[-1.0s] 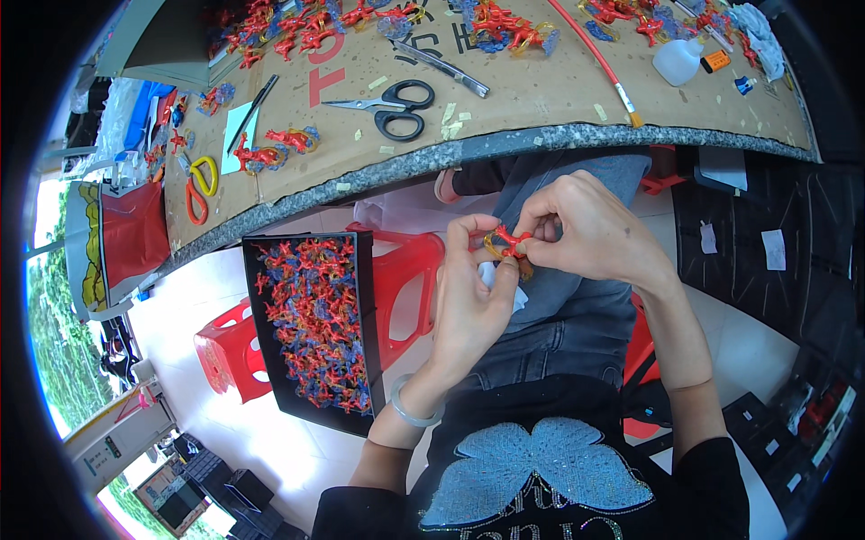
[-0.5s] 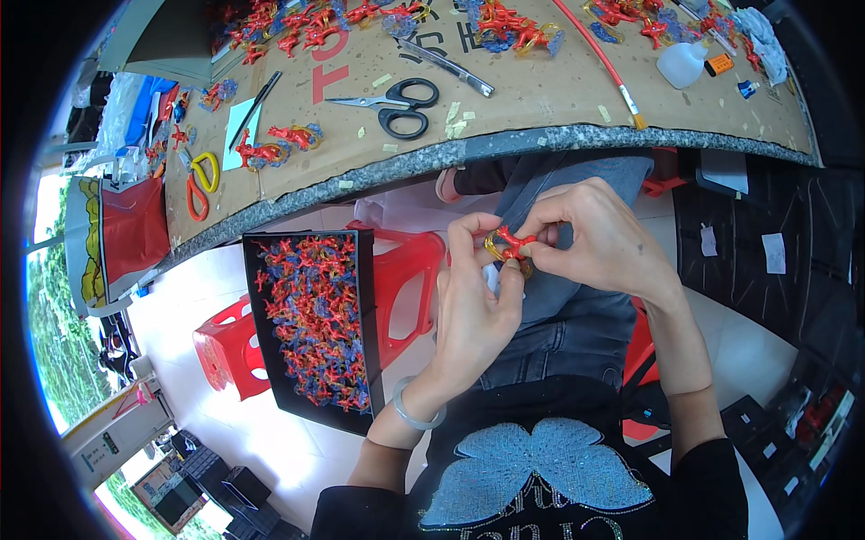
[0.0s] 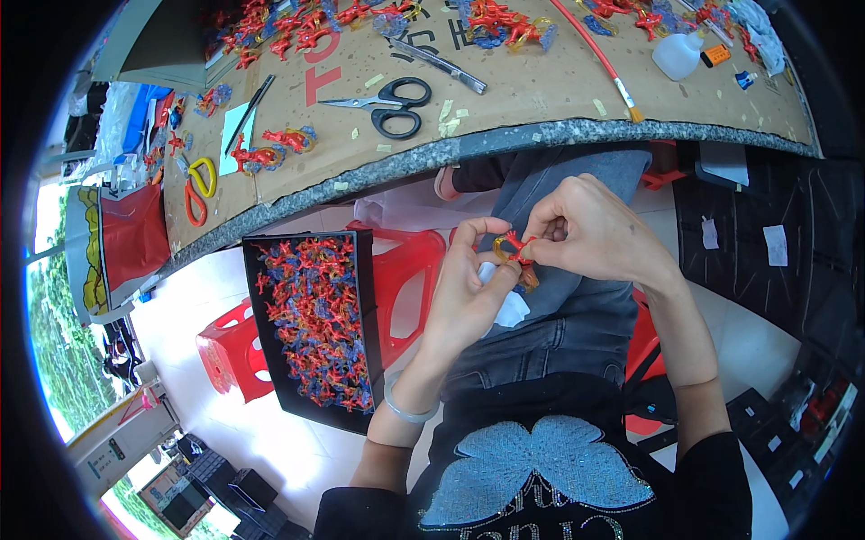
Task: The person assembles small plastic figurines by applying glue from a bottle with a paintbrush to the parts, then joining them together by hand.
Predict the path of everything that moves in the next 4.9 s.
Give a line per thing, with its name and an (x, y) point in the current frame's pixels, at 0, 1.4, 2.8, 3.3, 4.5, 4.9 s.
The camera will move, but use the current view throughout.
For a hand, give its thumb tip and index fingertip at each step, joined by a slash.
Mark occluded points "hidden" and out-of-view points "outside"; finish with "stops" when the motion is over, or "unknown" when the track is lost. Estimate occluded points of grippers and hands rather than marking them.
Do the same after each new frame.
red, amber and blue plastic figurine: (518, 254) (530, 259) (525, 255) (528, 248) (538, 258) (534, 222)
small white wiping cloth: (506, 300) (513, 303) (494, 279) (499, 275) (500, 305) (478, 262)
left hand: (513, 267)/(499, 228) (521, 283)/(529, 224) (529, 273)/(517, 221) (523, 269)/(514, 218) (521, 248)/(531, 222) (535, 267)/(492, 212)
right hand: (540, 252)/(541, 241) (550, 249)/(550, 247) (547, 252)/(555, 254) (556, 254)/(556, 242) (557, 238)/(539, 223) (553, 217)/(550, 204)

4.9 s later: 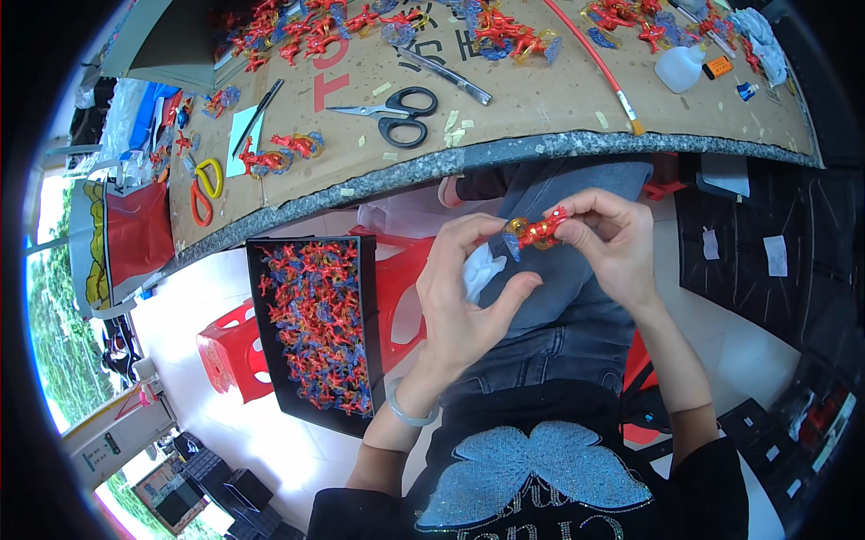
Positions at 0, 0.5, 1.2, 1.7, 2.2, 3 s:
red, amber and blue plastic figurine: (535, 232) (532, 242) (540, 252) (545, 250) (540, 242) (537, 262)
small white wiping cloth: (480, 270) (428, 271) (432, 250) (437, 244) (481, 260) (505, 303)
left hand: (535, 276)/(495, 222) (519, 263)/(516, 242) (513, 263)/(518, 240) (523, 258)/(525, 234) (518, 252)/(497, 220) (528, 284)/(533, 266)
right hand: (554, 227)/(552, 215) (548, 247)/(558, 243) (552, 257)/(560, 266) (554, 254)/(567, 263) (560, 227)/(556, 226) (534, 239)/(550, 252)

